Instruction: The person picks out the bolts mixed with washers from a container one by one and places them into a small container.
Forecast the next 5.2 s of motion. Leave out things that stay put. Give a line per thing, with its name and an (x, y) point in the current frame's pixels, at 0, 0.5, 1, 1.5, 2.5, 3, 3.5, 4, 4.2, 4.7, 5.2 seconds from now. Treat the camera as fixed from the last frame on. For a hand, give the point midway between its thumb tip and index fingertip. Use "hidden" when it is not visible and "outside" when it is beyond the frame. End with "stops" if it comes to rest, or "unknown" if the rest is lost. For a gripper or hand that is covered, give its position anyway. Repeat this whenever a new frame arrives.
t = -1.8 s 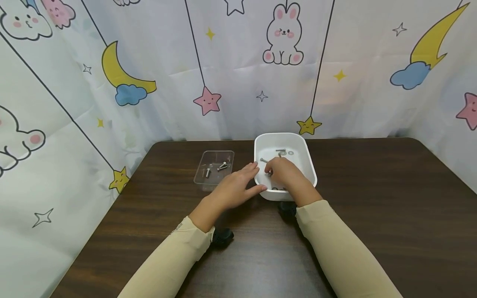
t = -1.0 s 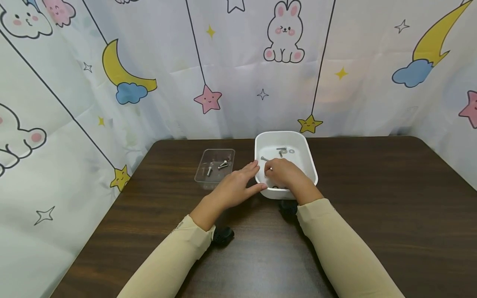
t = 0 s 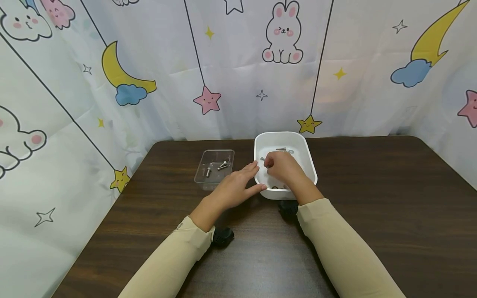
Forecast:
small clear plastic container: (214, 167) (214, 167) (214, 167) (214, 167) (214, 167) (214, 167) (216, 169) (217, 169) (221, 168) stops
silver bolt: (267, 169) (264, 165) (263, 162) (263, 158) (261, 158) (261, 157) (259, 157) (229, 165) (224, 172) (222, 176) (225, 180)
right hand: (268, 169) (265, 165) (264, 165) (266, 159) (261, 158) (261, 158) (259, 157) (231, 167) (225, 172) (225, 178) (225, 179)

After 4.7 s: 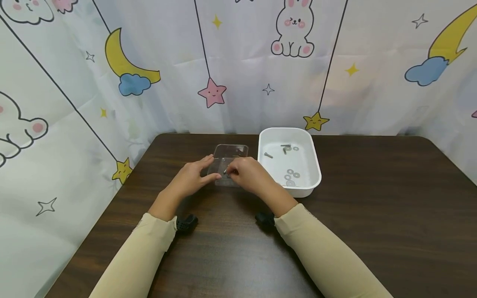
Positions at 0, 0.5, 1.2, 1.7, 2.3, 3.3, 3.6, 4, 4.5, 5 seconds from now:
silver bolt: (268, 155) (268, 155) (268, 155) (268, 155) (268, 155) (268, 155) (267, 157) (269, 169) hidden hidden
right hand: (229, 174) (230, 175) (230, 170) (261, 148) (270, 155) (267, 165) (268, 165) (274, 170) (271, 176) (273, 174)

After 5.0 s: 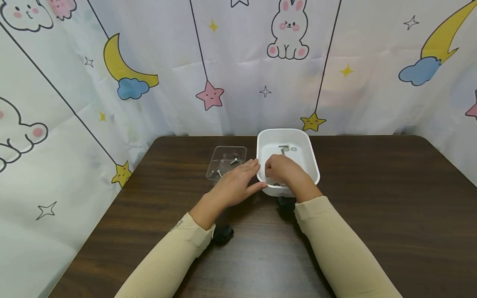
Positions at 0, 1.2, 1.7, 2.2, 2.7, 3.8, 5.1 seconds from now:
silver bolt: hidden (267, 169) (263, 163) (265, 160) (264, 158) (230, 175) hidden
left hand: (265, 175) (265, 175) (263, 175) (225, 167) (218, 169) (219, 168) unknown
right hand: (271, 175) (269, 171) (264, 168) (265, 165) (264, 160) (230, 176) (230, 177)

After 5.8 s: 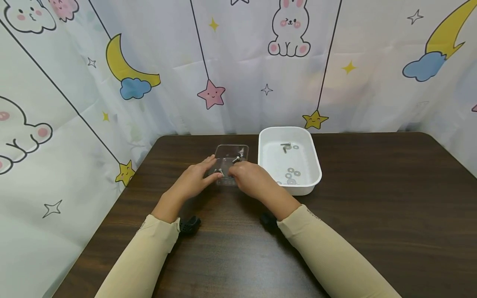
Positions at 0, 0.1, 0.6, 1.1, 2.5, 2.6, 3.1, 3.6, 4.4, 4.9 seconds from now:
silver bolt: (285, 144) (285, 144) (285, 144) (285, 144) (285, 144) (285, 144) (285, 144) (285, 144) (284, 157) (283, 166)
right hand: (233, 176) (233, 176) (233, 176) (232, 176) (274, 149) (274, 148) (282, 141) (274, 132) (281, 157) (279, 167)

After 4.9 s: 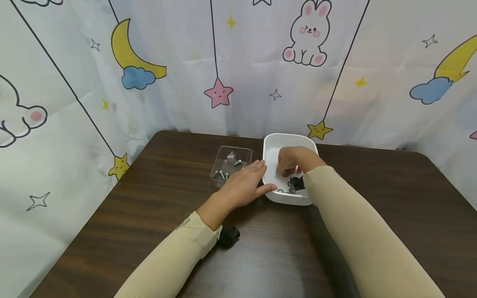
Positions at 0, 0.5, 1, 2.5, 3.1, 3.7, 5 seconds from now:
silver bolt: (286, 173) (285, 167) hidden hidden (273, 170) (263, 154) (234, 177)
right hand: (283, 174) (283, 167) (278, 176) (273, 175) (274, 171) (265, 157) (232, 179)

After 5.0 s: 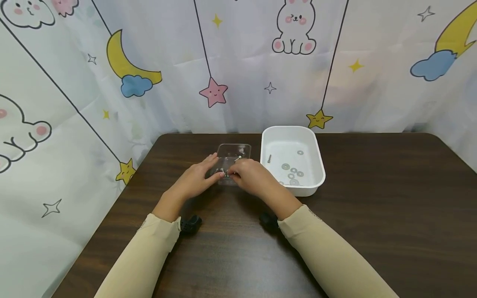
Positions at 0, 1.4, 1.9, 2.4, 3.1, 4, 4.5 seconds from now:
silver bolt: (270, 158) (270, 158) (270, 158) (270, 158) hidden hidden (270, 170)
right hand: (229, 176) (232, 174) (237, 164) (272, 152) (269, 165) (271, 171) (273, 174)

